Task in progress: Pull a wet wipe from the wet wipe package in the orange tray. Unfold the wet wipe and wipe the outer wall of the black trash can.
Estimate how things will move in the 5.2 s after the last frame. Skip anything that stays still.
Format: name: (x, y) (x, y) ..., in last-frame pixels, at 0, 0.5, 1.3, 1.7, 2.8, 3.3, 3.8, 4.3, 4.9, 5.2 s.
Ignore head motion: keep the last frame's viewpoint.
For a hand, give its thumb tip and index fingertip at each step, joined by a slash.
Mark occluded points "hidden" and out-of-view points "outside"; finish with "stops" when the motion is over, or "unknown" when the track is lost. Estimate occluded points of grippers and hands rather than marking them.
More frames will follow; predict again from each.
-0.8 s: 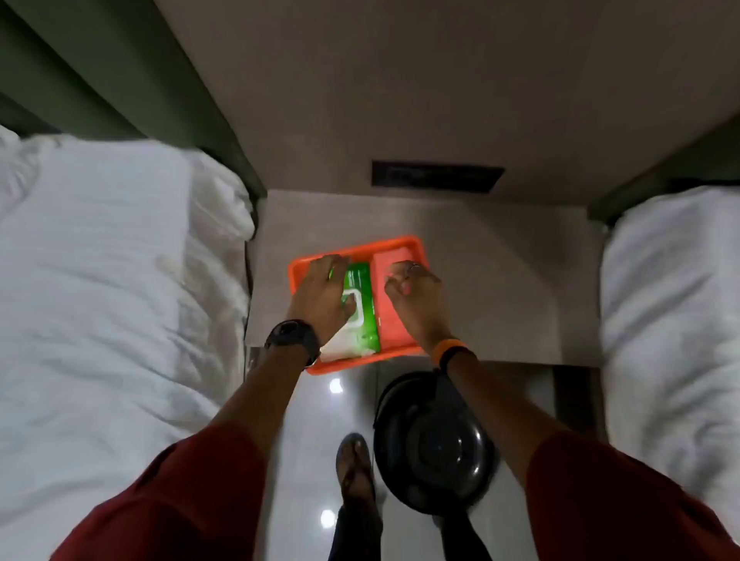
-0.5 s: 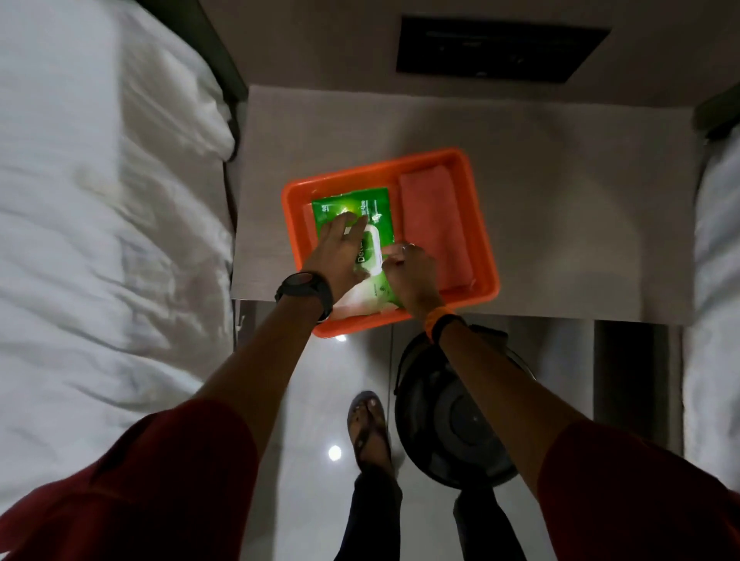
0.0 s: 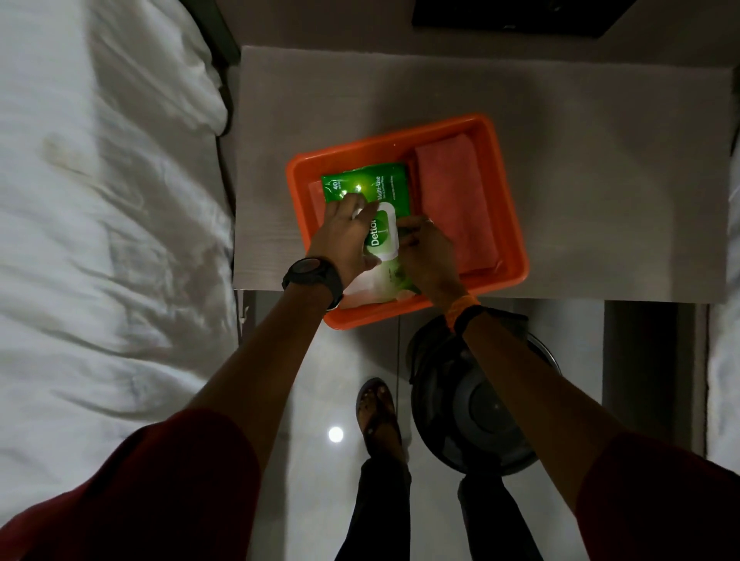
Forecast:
white wet wipe: hidden hidden (445, 221) (491, 276) (619, 399) (612, 393) (621, 386) (573, 410) (510, 374) (507, 347)
black pedal trash can: (483, 396) (483, 396) (483, 396) (483, 396) (483, 396) (483, 396) (485, 393) (498, 413) (483, 407) (482, 407)
green Dettol wet wipe package: (370, 234) (369, 236) (376, 230) (382, 231) (390, 247) stops
left hand: (375, 265)/(372, 203) (376, 260)/(369, 200) (368, 266)/(379, 226) (414, 278)/(431, 243) (616, 410)/(614, 403) (584, 389)/(590, 389) (564, 424)/(559, 394) (509, 463)/(526, 435) (486, 459)/(498, 431) (482, 466)/(498, 441)
right hand: (410, 252)/(400, 233) (401, 250)/(393, 219) (455, 229)/(462, 225) (509, 299)/(504, 276) (634, 413)/(616, 398) (636, 411)/(626, 405) (636, 404)/(623, 391) (567, 426)/(570, 419) (501, 403)/(501, 376) (518, 357)/(517, 336)

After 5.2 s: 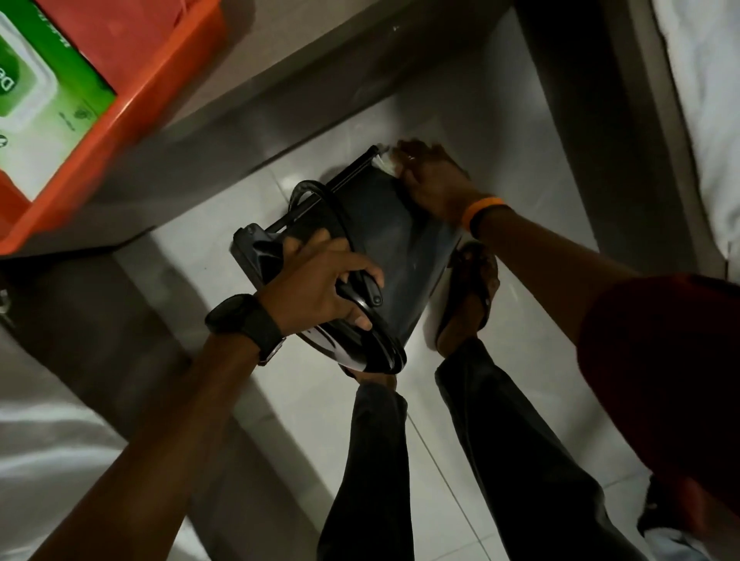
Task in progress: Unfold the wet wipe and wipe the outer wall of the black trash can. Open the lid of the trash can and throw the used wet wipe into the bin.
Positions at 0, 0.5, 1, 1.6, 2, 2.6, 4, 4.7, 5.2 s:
white wet wipe: (388, 163) (400, 197) (397, 224) (394, 213) (408, 223) (445, 195) (494, 271) (487, 304) (475, 344)
black pedal trash can: (364, 252) (376, 283) (372, 275) (369, 271) (364, 264) (362, 267) (388, 245) (381, 257) (395, 272)
left hand: (373, 323)/(384, 281) (395, 323)/(403, 282) (342, 266)/(352, 238) (336, 243)/(351, 222) (317, 185)/(340, 177) (400, 226)/(379, 236) (488, 305)/(493, 244) (483, 259)/(421, 208) (227, 157)/(224, 121)
right hand: (403, 167)/(397, 142) (410, 211)/(395, 191) (407, 247)/(395, 218) (408, 241)/(392, 206) (423, 253)/(416, 212) (442, 213)/(440, 191) (493, 284)/(482, 287) (493, 310)/(484, 307) (479, 352)/(480, 345)

